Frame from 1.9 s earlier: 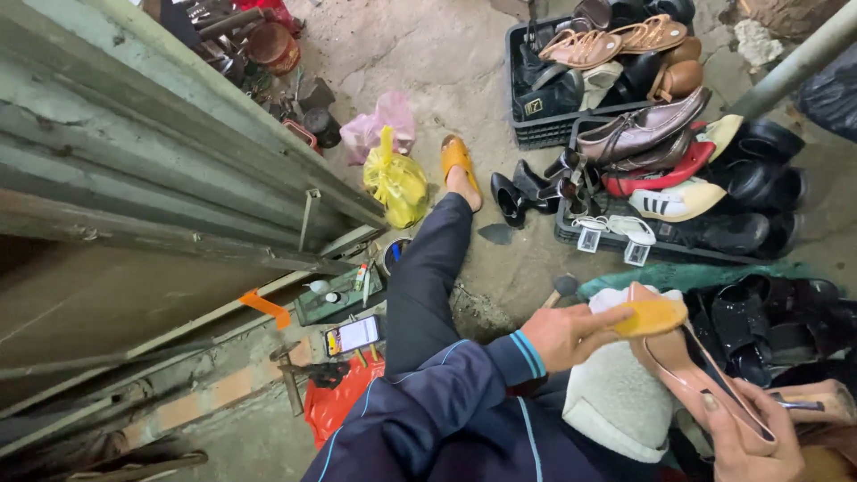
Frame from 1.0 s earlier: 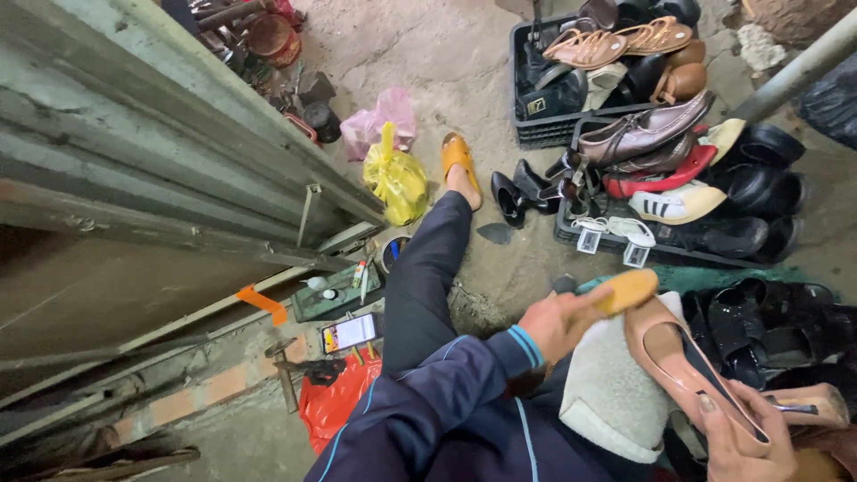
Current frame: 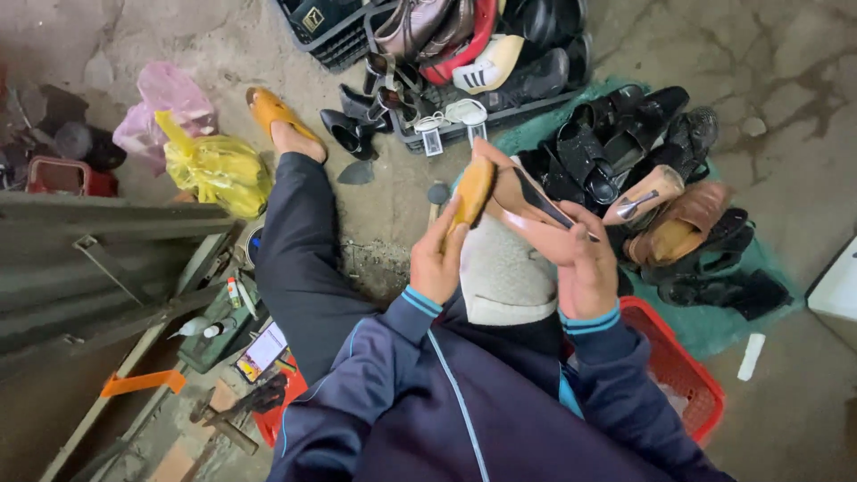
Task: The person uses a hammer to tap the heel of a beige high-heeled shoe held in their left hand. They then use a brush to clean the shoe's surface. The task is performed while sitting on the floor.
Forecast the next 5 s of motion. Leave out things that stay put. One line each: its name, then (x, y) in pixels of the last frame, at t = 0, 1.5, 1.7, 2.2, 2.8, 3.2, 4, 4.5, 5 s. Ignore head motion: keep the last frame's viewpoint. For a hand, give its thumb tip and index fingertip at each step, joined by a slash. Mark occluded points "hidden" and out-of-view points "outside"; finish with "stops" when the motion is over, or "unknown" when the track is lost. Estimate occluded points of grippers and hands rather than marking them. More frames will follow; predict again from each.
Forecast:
yellow wooden shoe brush: (471, 191) (500, 261) (509, 263) (495, 220) (503, 183) (481, 164) (512, 198) (501, 169) (465, 194)
beige high-heeled shoe: (533, 214) (560, 256) (569, 256) (556, 240) (550, 219) (541, 223) (553, 220) (552, 239) (544, 248)
left hand: (460, 227)/(457, 198) (497, 286)/(488, 237) (505, 290)/(490, 239) (498, 239)/(490, 197) (496, 205)/(502, 165) (478, 182)/(475, 159) (507, 218)/(505, 189) (498, 186)/(497, 157) (457, 212)/(457, 178)
right hand: (578, 226)/(562, 207) (634, 275)/(597, 238) (645, 280)/(600, 244) (622, 249)/(578, 226) (613, 213)/(573, 206) (608, 231)/(575, 210) (606, 227)/(570, 199) (528, 290)/(550, 216) (555, 325)/(590, 247)

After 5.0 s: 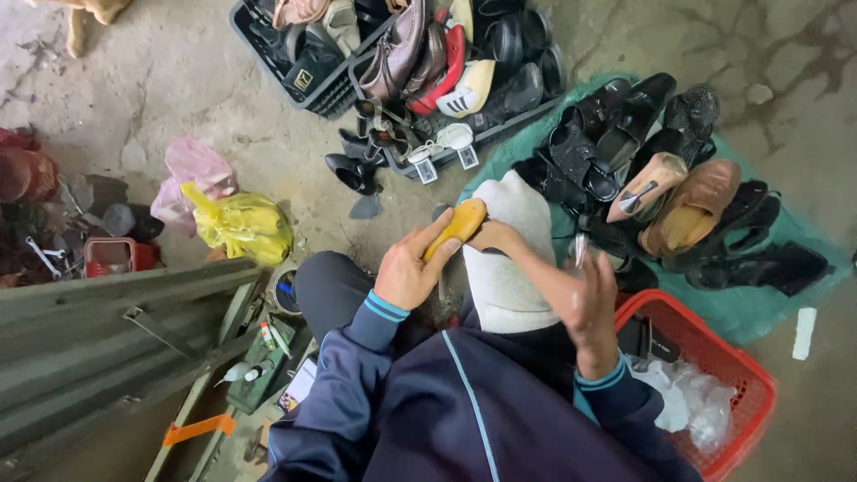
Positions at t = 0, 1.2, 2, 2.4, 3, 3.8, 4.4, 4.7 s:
yellow wooden shoe brush: (458, 226) (517, 270) (461, 221) (495, 231) (519, 265) (470, 225) (461, 233) (454, 230)
beige high-heeled shoe: (538, 268) (497, 236) (540, 263) (557, 260) (532, 242) (547, 268) (543, 249) (539, 249)
left hand: (453, 244)/(449, 212) (508, 298)/(505, 266) (464, 241)/(448, 207) (490, 257)/(484, 227) (509, 291)/(510, 254) (467, 243)/(460, 208) (463, 253)/(451, 221) (457, 250)/(443, 220)
right hand: (558, 343)/(586, 260) (580, 236)/(538, 224) (580, 265)/(570, 267) (584, 269)/(572, 270) (566, 270)/(539, 282) (570, 275)/(565, 249) (572, 281)/(583, 247) (562, 281)/(577, 246)

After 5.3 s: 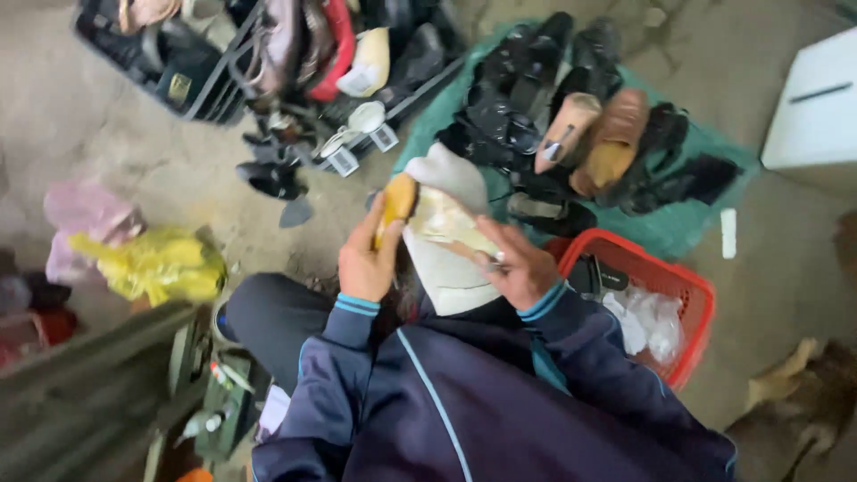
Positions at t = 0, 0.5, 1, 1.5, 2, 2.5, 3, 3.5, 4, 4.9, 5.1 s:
yellow wooden shoe brush: (396, 205) (431, 227) (431, 242) (437, 244) (450, 245) (472, 246) (413, 212) (376, 204) (470, 248) (497, 267) (420, 218)
beige high-heeled shoe: (455, 228) (452, 227) (446, 222) (452, 209) (455, 218) (457, 219) (463, 225) (474, 233) (456, 209) (451, 201) (458, 221)
left hand: (397, 227)/(381, 197) (429, 254)/(417, 220) (429, 268)/(414, 231) (436, 269)/(422, 230) (448, 267)/(438, 241) (469, 275)/(459, 240) (414, 235)/(394, 199) (381, 225)/(355, 193) (469, 276)/(457, 239) (489, 296)/(481, 259) (425, 245)/(402, 210)
right hand: (476, 255)/(480, 221) (456, 269)/(466, 207) (456, 274)/(468, 207) (501, 217)/(467, 204) (503, 217)/(478, 213) (516, 231)/(489, 239) (506, 216)/(477, 218) (520, 222)/(491, 228) (511, 212)/(483, 226) (494, 202)/(465, 206) (500, 212)/(470, 217)

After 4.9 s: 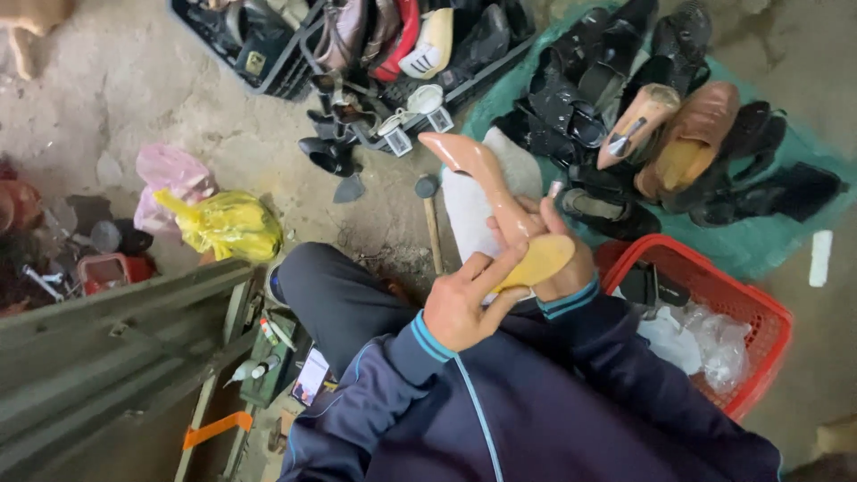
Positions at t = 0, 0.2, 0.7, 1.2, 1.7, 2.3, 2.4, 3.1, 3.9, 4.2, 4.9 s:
yellow wooden shoe brush: (536, 262) (461, 205) (487, 223) (444, 199) (456, 211) (445, 208) (439, 204) (439, 207) (467, 223) (487, 239) (486, 239)
beige high-heeled shoe: (495, 191) (501, 212) (517, 228) (512, 226) (512, 227) (510, 224) (510, 223) (510, 225) (513, 223) (504, 214) (504, 212)
left hand: (524, 291)/(520, 252) (464, 233)/(443, 195) (487, 253)/(472, 213) (447, 225)/(427, 186) (457, 237)/(439, 198) (446, 235)/(427, 199) (439, 228)/(419, 190) (438, 233)/(417, 195) (466, 251)/(450, 211) (486, 267)/(475, 224) (481, 265)/(472, 221)
right hand: (541, 196)/(510, 197) (547, 206)/(515, 210) (561, 225)/(533, 228) (558, 226)/(530, 229) stops

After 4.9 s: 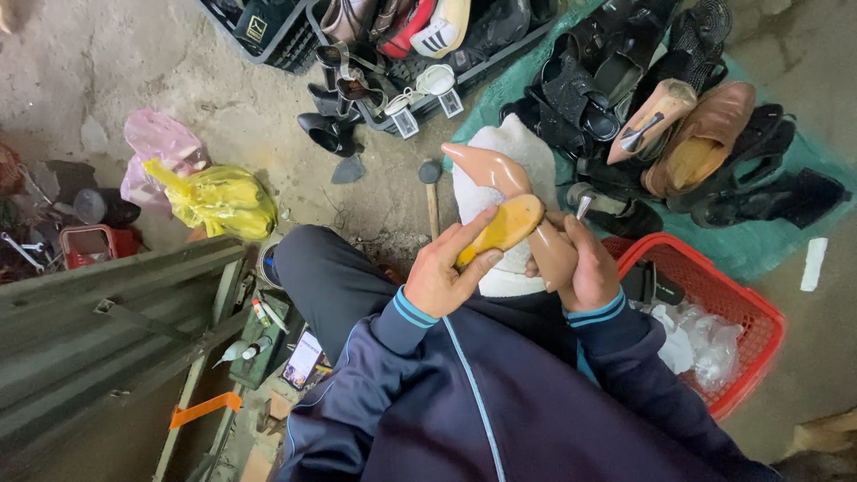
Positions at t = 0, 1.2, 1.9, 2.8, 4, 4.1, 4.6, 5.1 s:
yellow wooden shoe brush: (505, 228) (492, 220) (491, 220) (536, 261) (512, 215) (512, 212) (482, 199) (461, 189)
beige high-heeled shoe: (520, 201) (526, 213) (526, 215) (517, 205) (536, 225) (542, 221) (543, 216) (545, 210)
left hand: (497, 255)/(492, 208) (486, 245)/(481, 198) (485, 243)/(478, 197) (525, 288)/(523, 250) (505, 243)/(502, 204) (509, 240)/(500, 189) (484, 226)/(468, 176) (461, 214)/(443, 168)
right hand: (570, 221)/(544, 221) (570, 216)/(543, 218) (570, 219)/(544, 219) (566, 220)/(540, 218) (587, 220)/(555, 217) (588, 218)/(561, 217) (588, 213)/(560, 215) (577, 232)/(566, 227)

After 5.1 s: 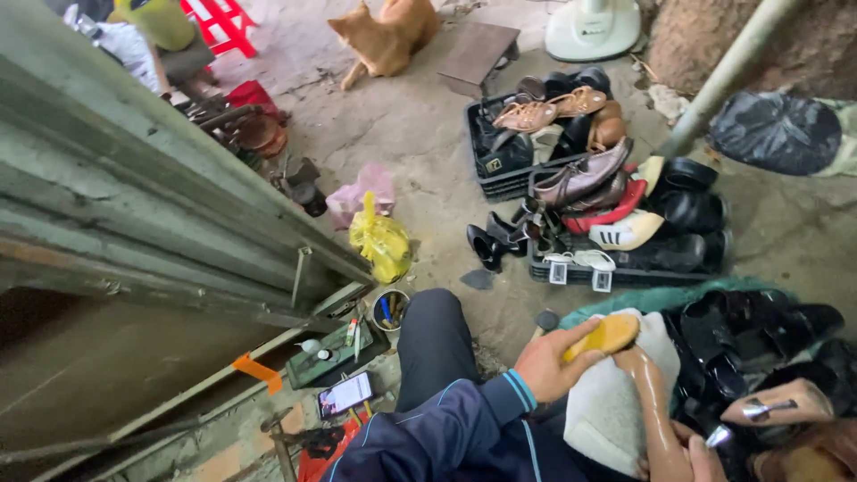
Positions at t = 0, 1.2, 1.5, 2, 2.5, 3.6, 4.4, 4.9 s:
yellow wooden shoe brush: (604, 337) (608, 347) (603, 343) (610, 348) (614, 345) (620, 352) (611, 344) (606, 334)
beige high-heeled shoe: (653, 408) (662, 410) (658, 414) (659, 423) (665, 413) (668, 402) stops
left hand: (595, 354)/(596, 315) (600, 368)/(601, 326) (597, 362)/(598, 324) (603, 368)/(606, 328) (608, 363)/(610, 324) (608, 372)/(615, 330) (601, 364)/(606, 324) (599, 354)/(601, 316)
right hand: (678, 447)/(667, 437) (701, 424)/(699, 438) (648, 392)/(701, 459) (679, 432)/(704, 444) (705, 441)/(725, 404) (697, 433)/(676, 418) (699, 461)/(703, 436) (687, 460)/(704, 438)

